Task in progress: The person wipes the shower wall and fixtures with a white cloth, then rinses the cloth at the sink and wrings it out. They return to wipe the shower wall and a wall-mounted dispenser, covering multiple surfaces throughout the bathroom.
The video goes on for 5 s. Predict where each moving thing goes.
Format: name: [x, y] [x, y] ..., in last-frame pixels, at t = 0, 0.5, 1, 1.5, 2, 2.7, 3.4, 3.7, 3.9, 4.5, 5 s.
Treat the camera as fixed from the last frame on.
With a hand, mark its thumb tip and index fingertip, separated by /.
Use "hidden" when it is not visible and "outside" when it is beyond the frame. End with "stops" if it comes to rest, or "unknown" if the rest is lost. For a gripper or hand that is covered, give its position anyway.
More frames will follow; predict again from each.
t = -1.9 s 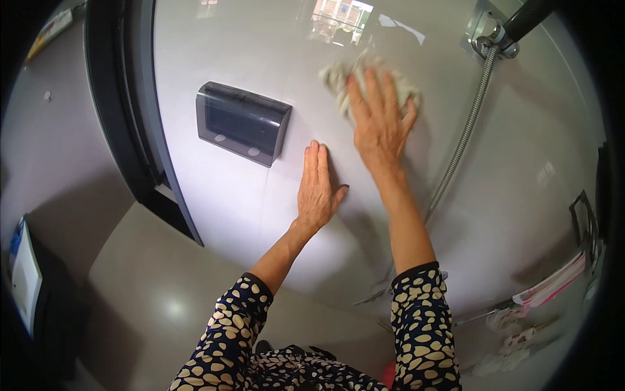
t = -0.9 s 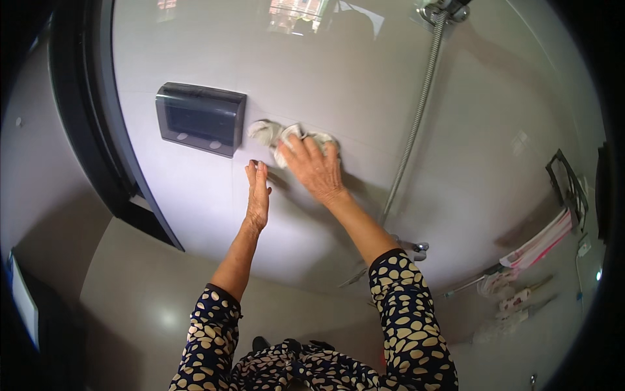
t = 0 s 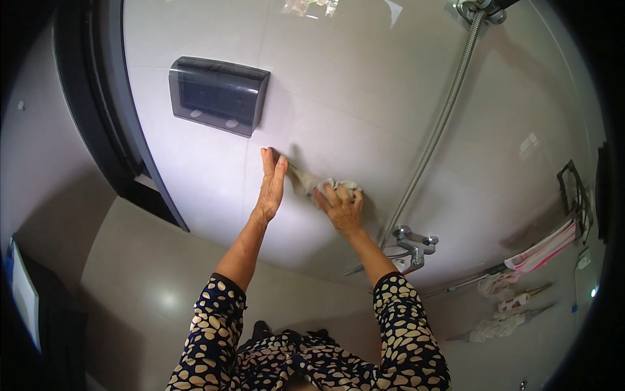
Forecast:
white cloth: [327, 188] [318, 106] [305, 175] [301, 97] [245, 88] [208, 72] [196, 83] [228, 106] [248, 113] [179, 93] [266, 90]
left hand: [282, 157]/[266, 149] [263, 157]/[257, 150] [249, 182]/[250, 184] [249, 148]/[188, 141] [262, 136]/[194, 107] [258, 136]/[195, 105] [236, 134]/[199, 120] [233, 137]/[197, 115] [202, 125]/[206, 113] [157, 123]/[205, 112] [206, 110]/[206, 112]
right hand: [329, 199]/[320, 190] [328, 114]/[321, 95] [299, 185]/[288, 178] [314, 110]/[304, 83] [247, 83]/[231, 61] [219, 83]/[207, 79] [178, 113]/[165, 106] [220, 132]/[211, 127] [235, 140]/[228, 135] [169, 86]/[163, 81] [279, 82]/[270, 56]

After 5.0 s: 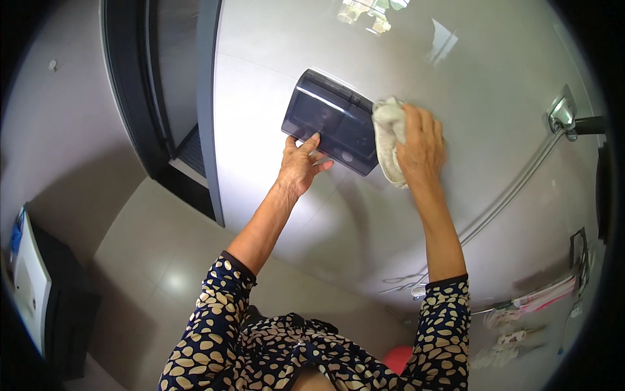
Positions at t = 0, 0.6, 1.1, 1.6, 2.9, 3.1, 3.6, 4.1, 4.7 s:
white cloth: [392, 137] [360, 190] [370, 126] [306, 94] [328, 79] [308, 76] [297, 46] [271, 126] [281, 40]
left hand: [318, 134]/[308, 131] [316, 135]/[307, 134] [289, 162]/[292, 169] [260, 174]/[262, 178] [331, 103]/[330, 84] [301, 76]/[295, 67] [293, 62]/[284, 41] [277, 138]/[262, 116] [291, 55]/[265, 23]
right hand: [403, 133]/[404, 106] [356, 190]/[370, 177] [365, 146]/[369, 131] [309, 115]/[302, 102] [361, 142]/[368, 109] [361, 141]/[367, 108] [365, 142]/[370, 110] stops

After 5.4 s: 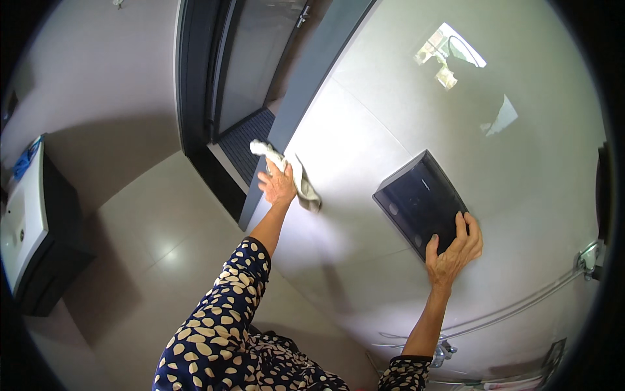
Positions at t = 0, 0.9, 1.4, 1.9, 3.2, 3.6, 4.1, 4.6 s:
white cloth: [290, 171] [311, 113] [271, 197] [344, 131] [344, 196] [334, 173] [270, 156] [313, 164]
left hand: [288, 166]/[265, 157] [319, 134]/[309, 112] [286, 204]/[280, 196] [366, 148]/[360, 143] [363, 212]/[359, 206] [343, 177]/[342, 165] [284, 156]/[276, 147] [342, 184]/[335, 175]
right hand: [439, 236]/[460, 213] [440, 233]/[460, 211] [441, 241]/[464, 216] [441, 237]/[462, 214] [441, 211]/[453, 188] [432, 184]/[436, 165] [455, 253]/[466, 241] [450, 227]/[459, 214]

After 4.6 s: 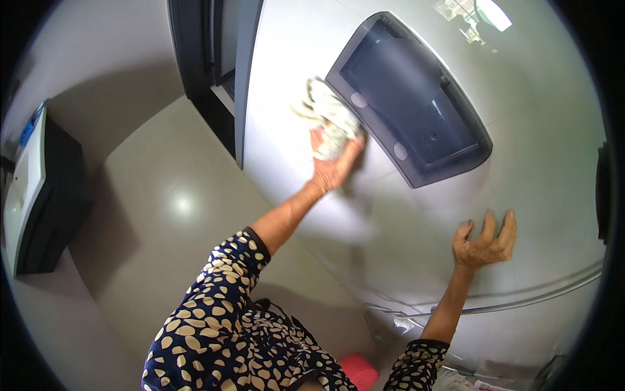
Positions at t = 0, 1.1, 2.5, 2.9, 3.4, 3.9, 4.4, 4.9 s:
white cloth: [329, 117] [278, 132] [477, 184] [405, 195] [471, 253] [453, 244] [449, 264] [375, 271]
left hand: [362, 144]/[355, 132] [299, 124]/[293, 121] [382, 195]/[384, 185] [367, 180]/[371, 174] [372, 180]/[372, 174] [378, 179]/[370, 171] [373, 176]/[358, 171] [373, 179]/[357, 174]
right hand: [478, 219]/[492, 209] [487, 244]/[497, 237] [457, 172]/[466, 158] [381, 182]/[386, 168] [459, 234]/[477, 256] [438, 217]/[459, 242] [438, 248]/[453, 264] [393, 278]/[387, 280]

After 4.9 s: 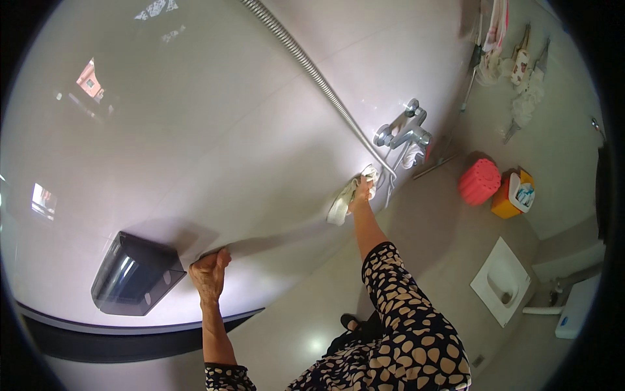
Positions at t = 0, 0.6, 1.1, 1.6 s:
white cloth: [354, 193] [247, 198] [331, 199] [304, 223]
right hand: [361, 173]/[367, 175] [230, 229]/[226, 207] [315, 211]/[331, 196] [295, 222]/[313, 205]

